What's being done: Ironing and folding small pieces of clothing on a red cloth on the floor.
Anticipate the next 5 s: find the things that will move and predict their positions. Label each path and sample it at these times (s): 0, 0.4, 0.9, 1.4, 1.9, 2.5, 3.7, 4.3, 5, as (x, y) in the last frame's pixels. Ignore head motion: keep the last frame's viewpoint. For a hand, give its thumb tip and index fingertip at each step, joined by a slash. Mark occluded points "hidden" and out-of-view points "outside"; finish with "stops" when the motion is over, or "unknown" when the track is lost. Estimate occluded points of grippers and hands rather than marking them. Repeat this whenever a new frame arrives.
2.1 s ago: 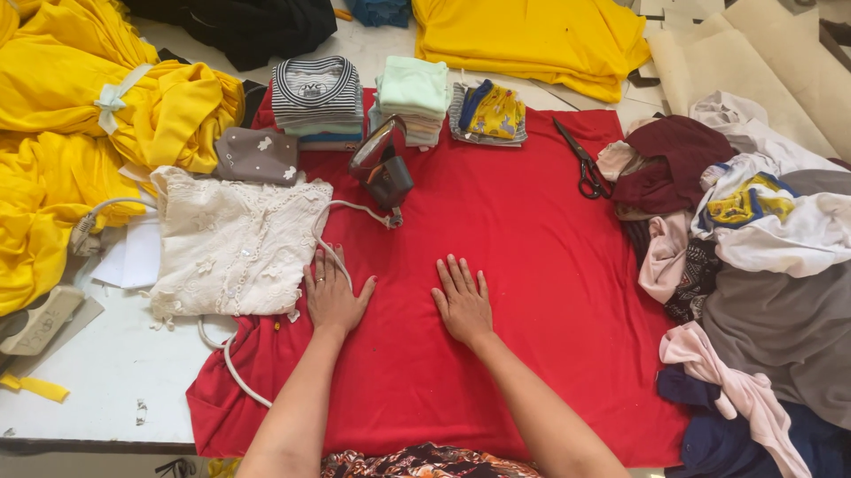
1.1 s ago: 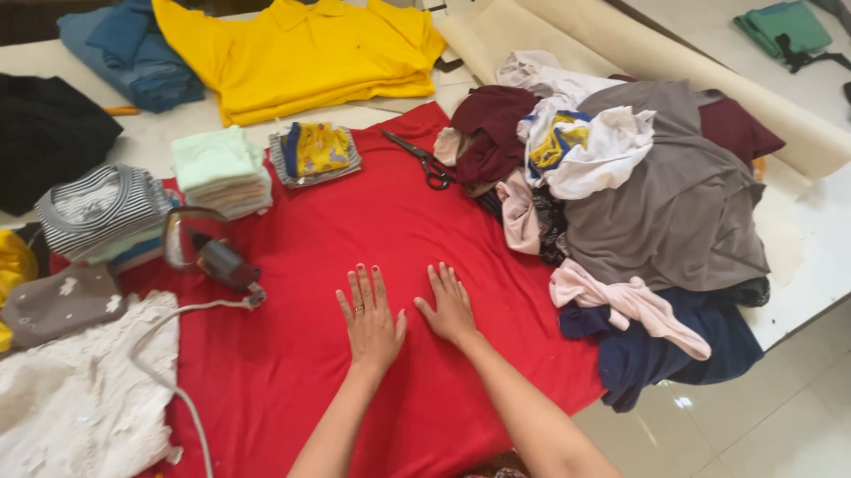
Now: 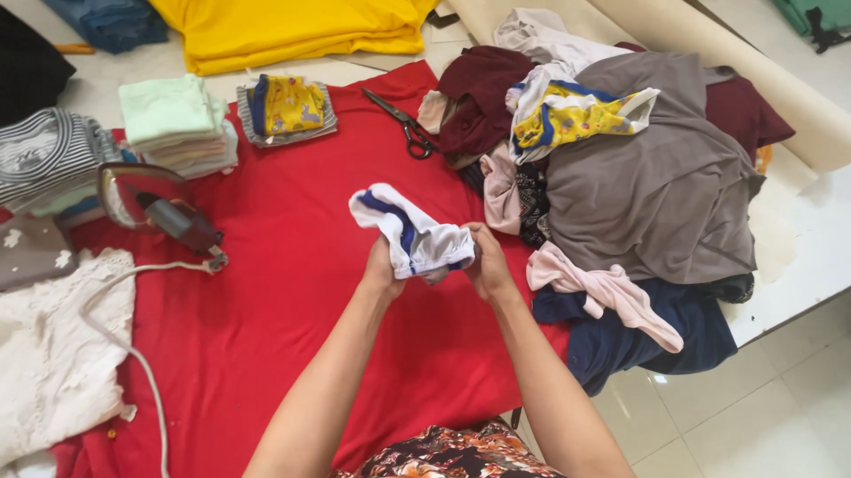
pale lilac printed baby shorts with blue trim: (415, 239) (380, 247) (406, 276) (398, 276) (347, 256) (360, 243) (390, 239) (376, 249) (380, 253)
left hand: (393, 220)/(413, 217) (364, 232)/(342, 215) (363, 248)/(382, 263) (349, 272)/(378, 272) (318, 244)/(329, 241) (360, 265)/(341, 239) (377, 268)/(364, 253) (345, 249)/(332, 236) (364, 263)/(348, 248)
right hand: (471, 231)/(462, 234) (401, 254)/(402, 244) (428, 253)/(432, 239) (407, 234)/(387, 235) (379, 281)/(364, 275) (376, 276)/(393, 250) (386, 258)/(383, 251) (401, 233)/(397, 226) (418, 233)/(409, 225)

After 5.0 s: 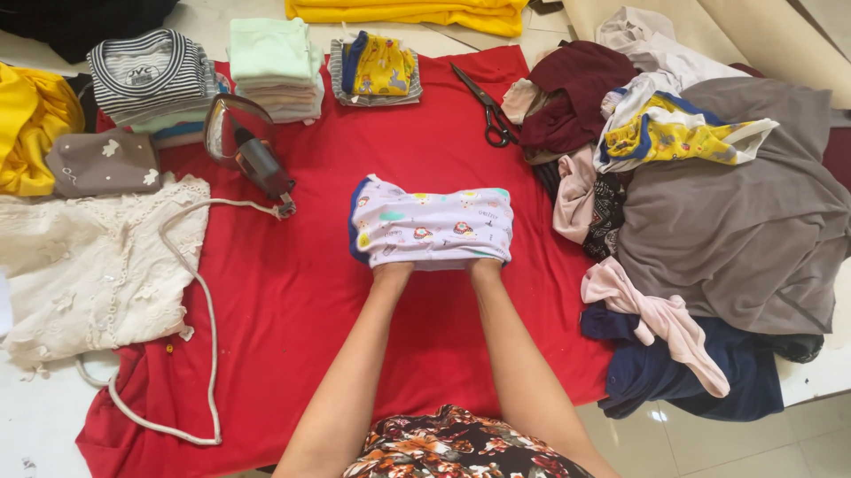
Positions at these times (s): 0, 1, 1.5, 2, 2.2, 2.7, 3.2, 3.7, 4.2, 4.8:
pale lilac printed baby shorts with blue trim: (433, 226) (433, 250) (421, 251) (420, 225) (436, 165) (408, 216) (407, 252) (411, 251) (411, 260) (414, 245)
left hand: (424, 231)/(409, 213) (421, 276)/(427, 279) (400, 256)/(432, 252) (373, 196)/(379, 189) (377, 132)/(376, 120) (375, 243)/(358, 232) (406, 265)/(398, 243) (415, 275)/(402, 246) (404, 253)/(404, 237) (416, 252)/(403, 225)
right hand: (483, 212)/(474, 203) (435, 294)/(424, 287) (467, 255)/(467, 244) (496, 212)/(491, 219) (528, 161)/(522, 167) (457, 258)/(463, 245) (440, 276)/(433, 285) (454, 276)/(467, 268) (427, 216)/(431, 216) (449, 196)/(455, 185)

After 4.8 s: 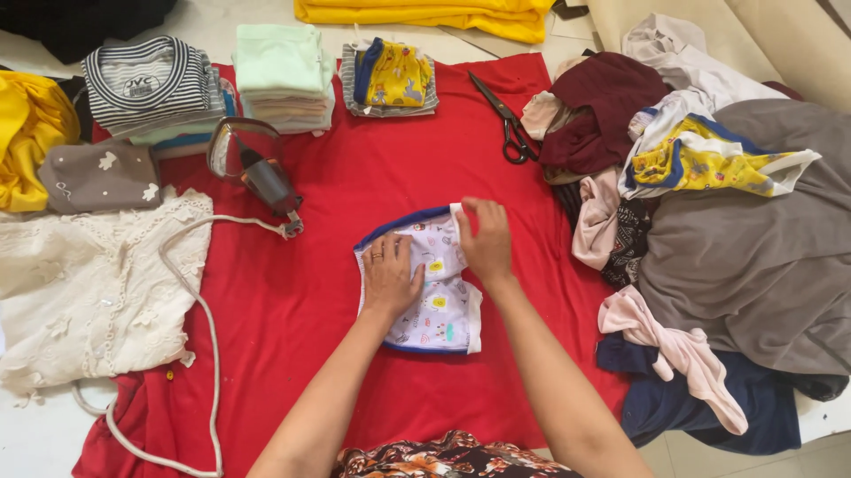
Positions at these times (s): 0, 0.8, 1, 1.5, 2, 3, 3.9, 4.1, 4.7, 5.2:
clothes iron with dark handle and white cord: (253, 167) (253, 167) (253, 167) (305, 167) (421, 303) (465, 322) (412, 315) (425, 340) (548, 327) (561, 323)
left hand: (422, 268)/(410, 238) (321, 242)/(319, 228) (235, 245)/(214, 213) (268, 243)/(257, 240) (370, 259)/(363, 269) (406, 367)/(394, 377) (357, 282)/(357, 298) (356, 282)/(352, 284) (367, 325)/(388, 304) (380, 300)/(378, 291)
right hand: (460, 213)/(467, 202) (415, 237)/(433, 204) (322, 220)/(342, 184) (328, 163)/(339, 167) (422, 273)/(446, 274) (465, 288)/(493, 293) (408, 292)/(432, 288) (412, 326)/(438, 313) (548, 300)/(574, 308) (481, 326)/(479, 311)

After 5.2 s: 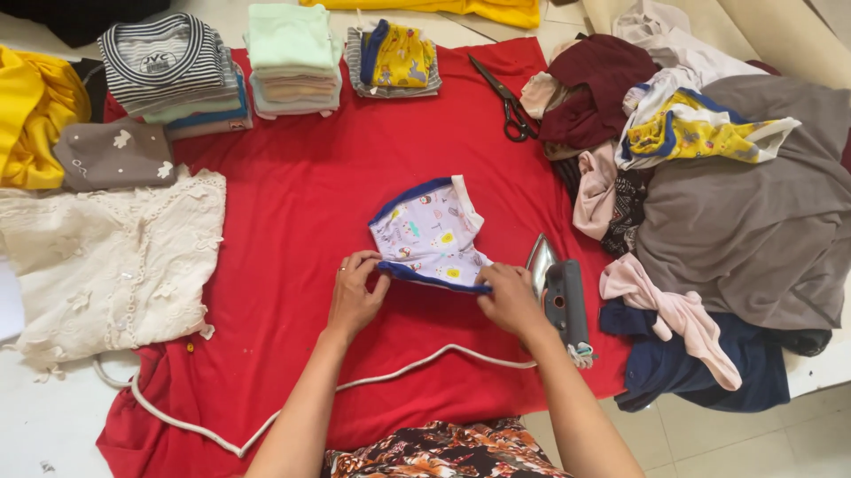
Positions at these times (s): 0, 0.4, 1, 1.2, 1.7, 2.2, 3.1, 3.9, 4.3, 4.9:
pale lilac printed baby shorts with blue trim: (431, 239) (421, 220) (419, 215) (425, 211) (420, 215) (426, 217) (426, 217) (423, 209) (415, 197) (378, 208)
clothes iron with dark handle and white cord: (558, 299) (558, 299) (558, 299) (558, 299) (558, 299) (549, 297) (409, 225) (467, 240) (505, 277) (503, 279)
left hand: (386, 274)/(384, 265) (378, 226)/(369, 234) (376, 223)/(356, 224) (401, 220)/(392, 203) (432, 237)/(416, 194) (445, 320)/(428, 312) (367, 235)/(355, 246) (392, 227)/(369, 218) (379, 186)/(385, 190) (385, 271)/(394, 251)
right hand: (482, 298)/(480, 284) (455, 188)/(462, 186) (447, 183)/(467, 181) (450, 183)/(462, 184) (432, 209)/(438, 179) (544, 275)/(589, 273) (392, 199)/(420, 200) (460, 213)/(485, 217) (504, 245)/(523, 262) (501, 247)/(519, 264)

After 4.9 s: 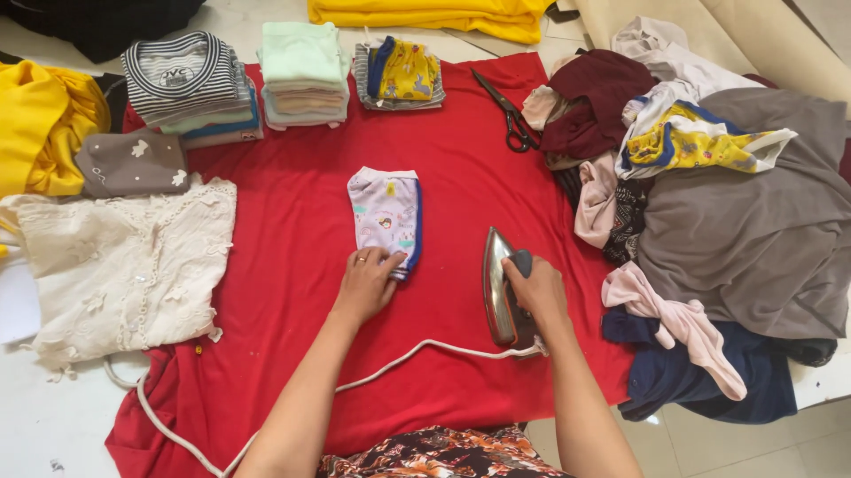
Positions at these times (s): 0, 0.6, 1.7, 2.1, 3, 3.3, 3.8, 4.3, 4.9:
pale lilac printed baby shorts with blue trim: (386, 219) (388, 218) (388, 218) (388, 218) (388, 228) (389, 229) (387, 223) (390, 229) (404, 152)
clothes iron with dark handle and white cord: (509, 289) (404, 235) (457, 221) (518, 246) (527, 246) stops
left hand: (392, 280)/(401, 261) (376, 294)/(365, 293) (389, 286)/(390, 268) (389, 279)/(392, 261) (376, 218)/(366, 226) (381, 222)/(366, 222) (384, 225)/(365, 194) (383, 231)/(369, 222) (389, 147)/(379, 133)
right hand: (507, 258)/(525, 274) (384, 226)/(403, 214) (440, 203)/(463, 196) (507, 220)/(544, 208) (403, 216)/(416, 223) (401, 219)/(417, 211) (391, 227)/(401, 195) (396, 228)/(423, 199) (421, 145)/(442, 130)

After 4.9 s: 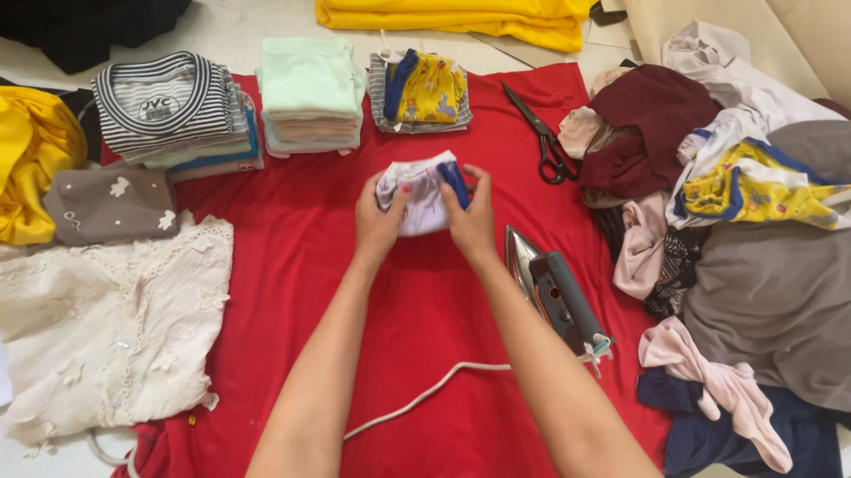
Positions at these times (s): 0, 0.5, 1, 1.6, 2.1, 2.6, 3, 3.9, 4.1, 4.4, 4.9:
pale lilac printed baby shorts with blue trim: (422, 194) (429, 84) (432, 87) (425, 88) stops
clothes iron with dark handle and white cord: (552, 292) (552, 292) (552, 292) (543, 292) (380, 207) (311, 198) (304, 190) stops
yellow printed baby shorts with blue trim: (758, 190) (758, 190) (758, 190) (758, 190) (758, 190) (758, 190) (758, 190) (531, 258) (513, 270) (511, 282) (518, 326)
left hand: (404, 188)/(392, 170) (404, 84)/(392, 58) (415, 83)/(396, 47) (455, 363)/(451, 347) (243, 270)/(244, 270) (296, 297)/(280, 274) (509, 295)/(502, 270) (467, 284)/(471, 277) (472, 315)/(452, 300) (492, 343)/(481, 333) (473, 326)/(445, 322)
right hand: (442, 187)/(466, 168) (442, 98)/(454, 57) (446, 107)/(471, 75) (516, 269)/(558, 245) (404, 222)/(430, 195) (338, 223)/(370, 197) (538, 251)/(546, 240) (562, 307)/(550, 317) (539, 326)/(553, 321) (533, 307)/(567, 292) (592, 300)/(590, 303)

